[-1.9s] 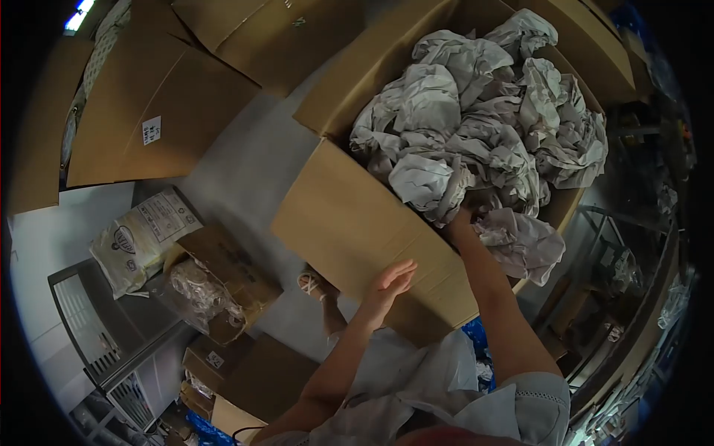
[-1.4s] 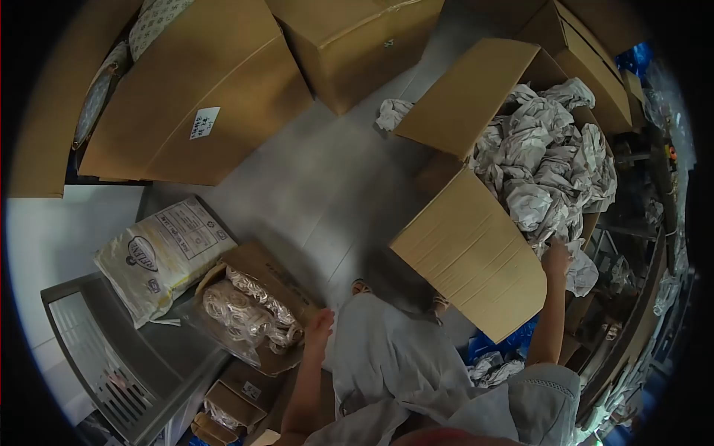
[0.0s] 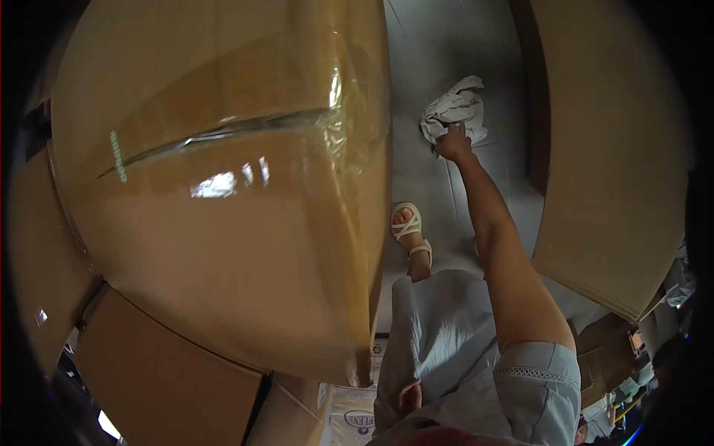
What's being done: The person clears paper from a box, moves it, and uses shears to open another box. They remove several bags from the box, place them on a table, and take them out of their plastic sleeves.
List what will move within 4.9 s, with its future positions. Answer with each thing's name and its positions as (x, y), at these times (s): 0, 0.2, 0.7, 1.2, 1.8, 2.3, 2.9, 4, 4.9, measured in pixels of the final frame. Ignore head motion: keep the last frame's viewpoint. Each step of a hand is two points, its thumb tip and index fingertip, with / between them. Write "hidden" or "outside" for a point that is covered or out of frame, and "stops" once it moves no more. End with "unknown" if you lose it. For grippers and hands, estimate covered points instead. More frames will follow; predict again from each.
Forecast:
crumpled paper wad: (454, 114) (451, 151) hidden (655, 164) hidden hidden hidden hidden hidden
left hand: (416, 385)/(413, 382) (418, 388)/(416, 384) (437, 391)/(438, 384) unknown
right hand: (437, 145)/(439, 144) (427, 170)/(431, 172) unknown

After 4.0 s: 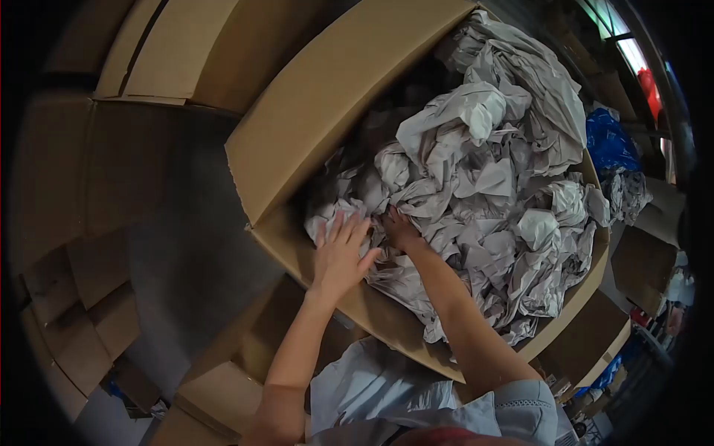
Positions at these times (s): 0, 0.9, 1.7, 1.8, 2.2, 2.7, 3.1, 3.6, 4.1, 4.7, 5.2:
large open cardboard box of crumpled paper: (430, 190) (430, 190) (447, 189) (453, 189) (453, 195) (455, 217) (453, 220) (453, 220) (457, 195) (428, 183) (411, 212)
left hand: (372, 256)/(363, 226) (351, 276)/(356, 269) (300, 249)/(266, 230) (296, 236)/(252, 218) (297, 239)/(259, 208) (277, 254)/(256, 214) (216, 291)/(217, 278) (144, 248)/(148, 242) (137, 220)/(140, 216) (141, 108)/(149, 103) outside
right hand: (381, 247)/(381, 215) (382, 137)/(408, 91) (524, 329)/(554, 333) (506, 347)/(529, 355) (495, 354)/(516, 351) (443, 365)/(465, 363) (354, 365)/(360, 360) (252, 255)/(275, 239) (277, 200)/(304, 171) (266, 188)/(291, 197) (227, 225)/(235, 239)

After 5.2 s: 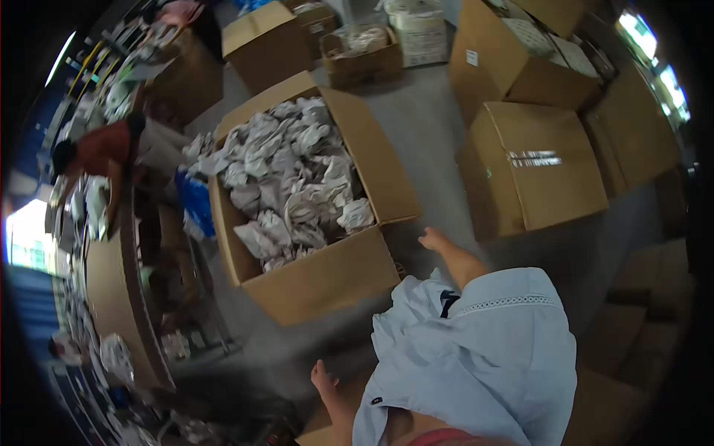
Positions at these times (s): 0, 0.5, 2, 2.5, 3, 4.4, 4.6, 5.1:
taped cardboard box with green sticker: (530, 167) (530, 167) (530, 167) (560, 88) (553, 103) (556, 106) (556, 109) (564, 112)
left hand: (324, 361)/(322, 362) (304, 281)/(293, 261) (522, 126)/(513, 128) (555, 142)/(540, 141) (547, 139)/(541, 152) (574, 167)/(572, 180) (573, 169)/(572, 185) (590, 171)/(592, 182)
right hand: (419, 238)/(425, 228) (374, 222)/(386, 209) (575, 161)/(575, 165) (600, 138)/(604, 141) unknown

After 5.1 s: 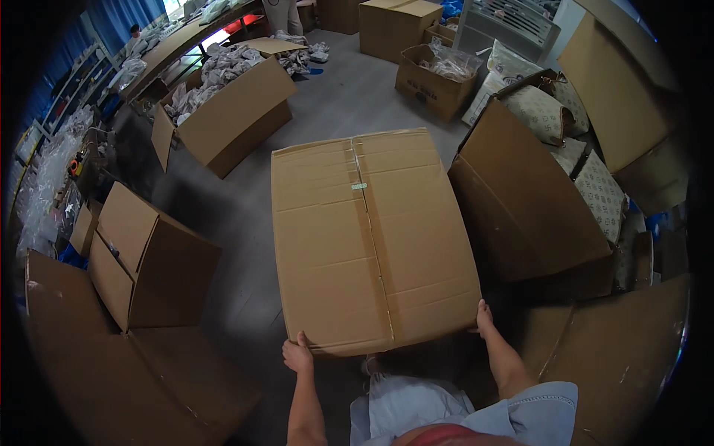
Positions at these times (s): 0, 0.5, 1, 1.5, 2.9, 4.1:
taped cardboard box with green sticker: (374, 243) (369, 247) (336, 205) (310, 153) (297, 122) (297, 122)
left hand: (301, 334)/(291, 343) (308, 354)/(312, 369) (243, 272)/(246, 281) (238, 173)/(218, 184) (131, 220)/(132, 226) (96, 179)/(97, 184)
right hand: (481, 300)/(478, 306) (485, 284)/(479, 293) (421, 262)/(417, 276) (342, 206)/(342, 232) (221, 140)/(231, 143) (147, 116)/(150, 121)

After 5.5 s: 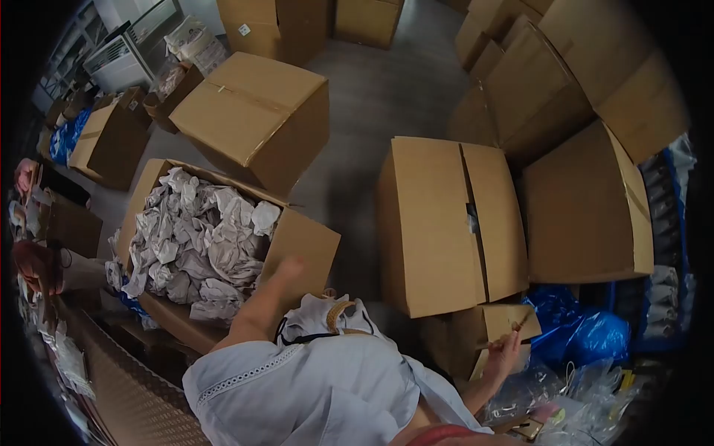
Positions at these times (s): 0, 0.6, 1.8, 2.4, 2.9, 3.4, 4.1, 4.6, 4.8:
small black shears: (522, 321) (387, 160) (244, 80) (205, 78) (203, 79) (203, 81) (230, 91) (268, 105) (280, 110)
left hand: (307, 265)/(307, 265) (396, 156)/(405, 164) (233, 143)/(225, 157) stops
right hand: (514, 333)/(514, 325) (390, 168)/(390, 182) (245, 82)/(248, 80) (206, 77)/(209, 75) (204, 78)/(206, 76) (205, 78)/(206, 79) (232, 88)/(233, 89) (272, 103)/(274, 104) (285, 108)/(286, 109)

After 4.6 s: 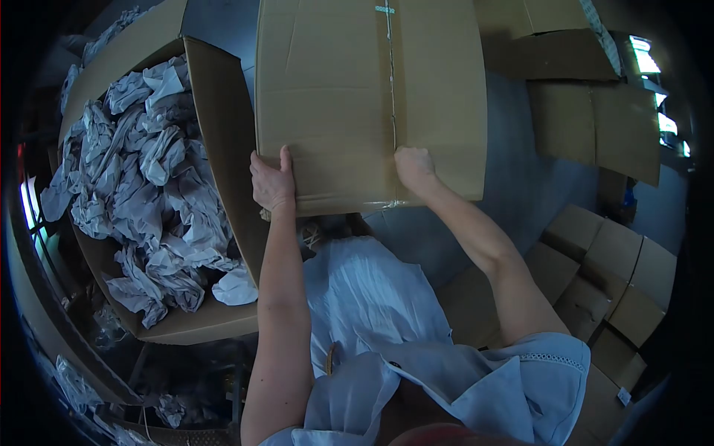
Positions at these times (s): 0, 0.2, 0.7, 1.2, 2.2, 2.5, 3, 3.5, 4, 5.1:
taped cardboard box with green sticker: (370, 100) (370, 100) (370, 100) (370, 100) (350, 84) (357, 84) (351, 70) (361, 69) (371, 65) (386, 69)
small black shears: (396, 153) (397, 185) (405, 206) (435, 249) (541, 226) (549, 162) (542, 65) outside outside outside
left hand: (286, 149)/(254, 155) (287, 149)/(253, 154) (287, 151)/(252, 155) (290, 156)/(259, 150) (391, 126)/(387, 134) (395, 95)/(390, 104) outside outside outside outside
right hand: (405, 162)/(404, 162) (404, 197)/(403, 195) (405, 224)/(406, 223) (432, 258)/(439, 255) (540, 227)/(540, 230) (550, 166)/(550, 166) (544, 69)/(544, 70) outside outside outside

